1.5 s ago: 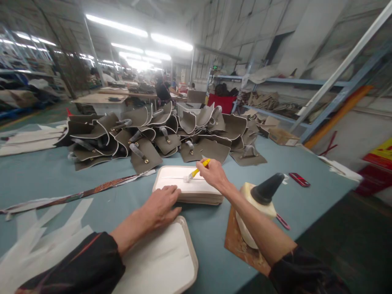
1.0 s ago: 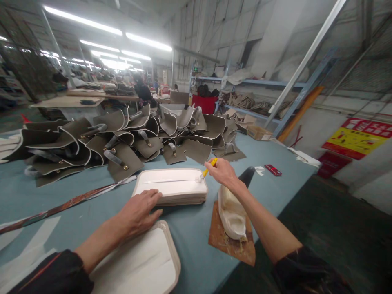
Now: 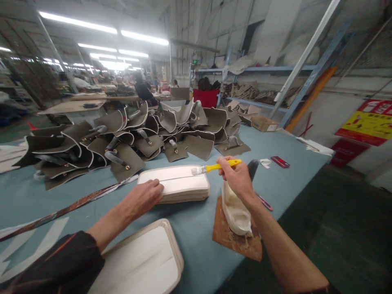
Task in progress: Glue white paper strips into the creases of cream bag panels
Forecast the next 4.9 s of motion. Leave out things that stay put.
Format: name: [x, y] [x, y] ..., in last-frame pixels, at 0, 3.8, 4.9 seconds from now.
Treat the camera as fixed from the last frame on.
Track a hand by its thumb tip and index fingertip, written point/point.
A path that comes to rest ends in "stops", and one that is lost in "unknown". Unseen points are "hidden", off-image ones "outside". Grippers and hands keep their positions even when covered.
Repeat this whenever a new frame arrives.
yellow-handled glue brush: [216, 167] [177, 189] [177, 189]
cream creased bag panel: [174, 179] outside outside
left hand: [159, 194]/[158, 197] outside outside
right hand: [218, 157]/[217, 166] [158, 259]/[175, 270] unknown

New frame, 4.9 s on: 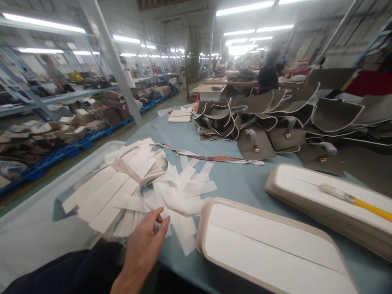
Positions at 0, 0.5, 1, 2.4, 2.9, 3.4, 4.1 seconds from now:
white paper strip: hidden [178, 200] [185, 207] outside [284, 282] [277, 261] [277, 262]
left hand: [168, 217]/[166, 210] [171, 205]/[174, 204] [171, 216]/[178, 210] unknown

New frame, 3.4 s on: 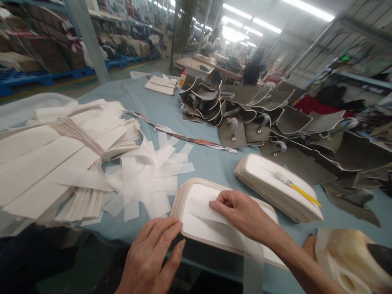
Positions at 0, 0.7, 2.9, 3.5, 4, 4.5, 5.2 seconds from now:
white paper strip: [242, 231] [239, 232] [206, 210] [216, 209] stops
left hand: [177, 239]/[183, 228] [196, 239]/[188, 201] unknown
right hand: [212, 202]/[222, 214] [209, 203]/[218, 215] [283, 225]/[289, 236] [285, 237]/[282, 215] [251, 252]/[261, 223] [261, 254]/[270, 226] [266, 260]/[280, 232]

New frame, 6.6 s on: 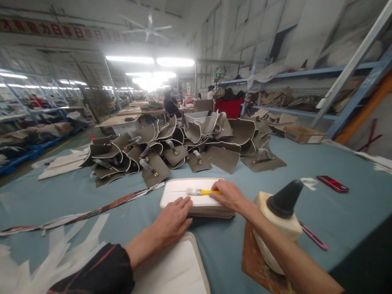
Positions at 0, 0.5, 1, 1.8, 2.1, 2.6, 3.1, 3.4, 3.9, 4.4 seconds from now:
yellow-handled glue brush: [205, 193] [198, 190] [183, 183] [182, 183] [202, 181] [235, 179] [211, 179] [181, 181] [184, 185] [231, 183]
left hand: [189, 220]/[194, 204] [191, 229]/[194, 208] [198, 219]/[192, 212] [200, 219]/[194, 210] [200, 218]/[195, 208] [200, 216]/[195, 204] [200, 220]/[194, 207] [199, 225]/[194, 210] [200, 225]/[194, 210] [193, 213]/[194, 210]
right hand: [212, 193]/[214, 193] [205, 185]/[209, 185] [180, 175]/[187, 182] [180, 178]/[182, 185] [202, 176]/[204, 184] [234, 174]/[237, 182] [207, 176]/[210, 181] [177, 178]/[181, 185] [183, 178]/[186, 188] [232, 175]/[233, 185]

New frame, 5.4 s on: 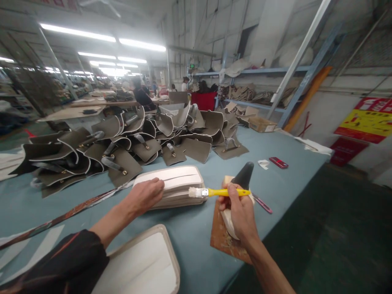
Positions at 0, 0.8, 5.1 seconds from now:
yellow-handled glue brush: [219, 193] [183, 178] [161, 203]
cream creased bag panel: [168, 178] [129, 167] outside
left hand: [160, 191]/[161, 194] [101, 188]/[105, 194] unknown
right hand: [230, 182]/[223, 190] [187, 170]/[188, 180] unknown

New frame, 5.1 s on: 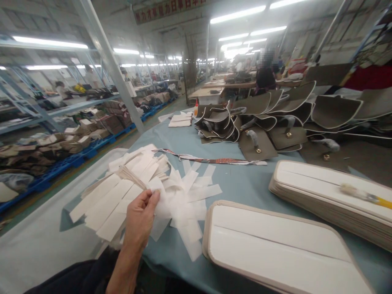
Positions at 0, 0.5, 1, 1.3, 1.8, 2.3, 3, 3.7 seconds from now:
white paper strip: [163, 204] [192, 257] [277, 280] [281, 264] [284, 259] stops

